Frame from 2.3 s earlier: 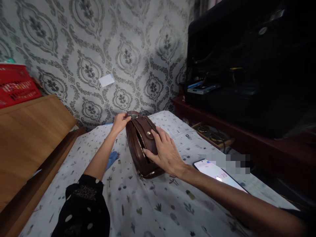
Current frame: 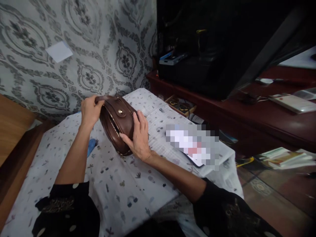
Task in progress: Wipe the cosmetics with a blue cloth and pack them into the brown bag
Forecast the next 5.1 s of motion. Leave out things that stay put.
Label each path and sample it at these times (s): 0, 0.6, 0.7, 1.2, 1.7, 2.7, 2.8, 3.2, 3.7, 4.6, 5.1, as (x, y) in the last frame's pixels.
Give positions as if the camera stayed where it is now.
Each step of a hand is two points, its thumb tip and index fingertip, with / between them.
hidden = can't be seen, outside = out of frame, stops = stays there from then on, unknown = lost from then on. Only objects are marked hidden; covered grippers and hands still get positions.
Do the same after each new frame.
right hand: (120, 132)/(133, 111) (128, 133)/(135, 117) (128, 133)/(134, 116) (127, 132)/(132, 114) (126, 135)/(133, 114) (124, 137)/(131, 115) (124, 136)/(131, 115) (124, 136)/(131, 115) (125, 135)/(129, 117) (124, 136)/(116, 127) (126, 135)/(120, 125)

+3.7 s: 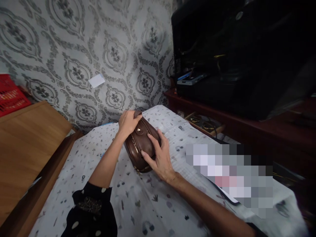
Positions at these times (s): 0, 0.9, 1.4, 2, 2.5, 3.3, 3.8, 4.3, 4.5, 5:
left hand: (141, 116)/(138, 120) (126, 124)/(125, 127) (129, 127)/(127, 132) (143, 128)/(144, 121) (145, 122)/(141, 123) (139, 130)/(139, 123) (129, 127)/(127, 131) (132, 132)/(127, 140) (133, 132)/(131, 135) (145, 121)/(143, 124)
right hand: (143, 151)/(147, 134) (142, 152)/(135, 143) (144, 151)/(139, 141) (148, 148)/(159, 134) (149, 146)/(160, 133) (147, 145)/(160, 131) (144, 145)/(158, 129) (144, 145)/(158, 129) (147, 145)/(159, 130) (152, 143)/(160, 131)

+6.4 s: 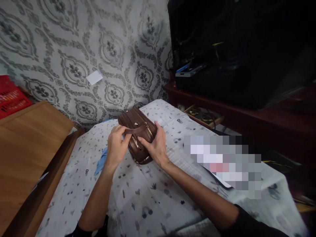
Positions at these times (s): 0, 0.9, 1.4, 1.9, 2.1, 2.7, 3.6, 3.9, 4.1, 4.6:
left hand: (129, 131)/(132, 133) (148, 122)/(148, 125) (148, 124)/(147, 126) (146, 134)/(148, 119) (146, 134)/(147, 119) (128, 131)/(129, 133) (132, 140)/(134, 134) (132, 141)/(134, 132) (138, 142)/(138, 130) (148, 125)/(147, 125)
right hand: (139, 136)/(154, 122) (149, 134)/(155, 124) (154, 131)/(153, 125) (155, 130)/(152, 125) (156, 130)/(152, 125) (142, 142)/(157, 126) (140, 144)/(157, 126) (140, 144)/(157, 126) (145, 141)/(157, 126) (150, 138)/(155, 126)

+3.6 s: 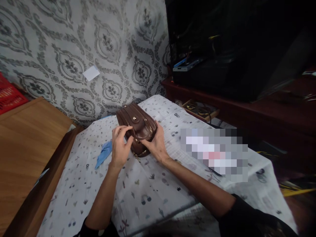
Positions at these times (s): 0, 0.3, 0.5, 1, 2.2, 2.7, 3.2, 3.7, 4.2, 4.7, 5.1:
left hand: (131, 133)/(132, 127) (131, 135)/(132, 126) (137, 135)/(137, 124) (146, 119)/(146, 118) (137, 127)/(134, 118) (132, 132)/(135, 133) (135, 134)/(138, 129) (148, 120)/(146, 123) (149, 128)/(150, 129) (136, 133)/(135, 133) (139, 136)/(139, 137)
right hand: (138, 137)/(155, 120) (138, 137)/(155, 120) (144, 134)/(155, 120) (149, 131)/(153, 120) (141, 136)/(154, 120) (140, 136)/(154, 120) (147, 134)/(155, 121) (149, 133)/(155, 123) (149, 134)/(155, 123) (139, 139)/(155, 122) (140, 139)/(155, 122)

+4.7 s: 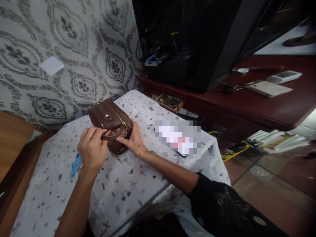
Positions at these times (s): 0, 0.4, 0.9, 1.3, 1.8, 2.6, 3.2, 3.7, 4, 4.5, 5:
left hand: (108, 131)/(108, 132) (111, 134)/(112, 135) (119, 126)/(121, 119) (123, 124)/(123, 124) (124, 125)/(124, 129) (107, 136)/(109, 134) (108, 139)/(111, 135) (112, 142)/(114, 139) (106, 137)/(110, 135) (123, 130)/(126, 127) (125, 126)/(124, 129)
right hand: (114, 137)/(130, 118) (115, 137)/(129, 117) (124, 129)/(129, 118) (124, 129)/(128, 118) (124, 130)/(128, 118) (115, 137)/(129, 118) (112, 136)/(130, 118) (112, 137)/(129, 118) (116, 137)/(128, 118) (119, 135)/(128, 117) (120, 133)/(128, 118)

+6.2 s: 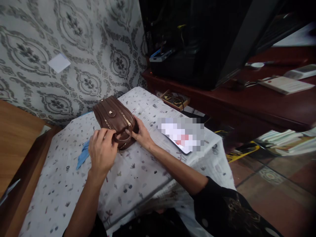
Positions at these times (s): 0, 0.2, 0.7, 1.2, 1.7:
left hand: (117, 136)/(117, 131) (116, 136)/(118, 135) (117, 139)/(120, 138) (120, 143)/(123, 141) (120, 142)/(122, 139)
right hand: (124, 130)/(131, 115) (125, 130)/(132, 115) (125, 130)/(131, 115) (126, 129)/(132, 114) (131, 130)/(121, 129)

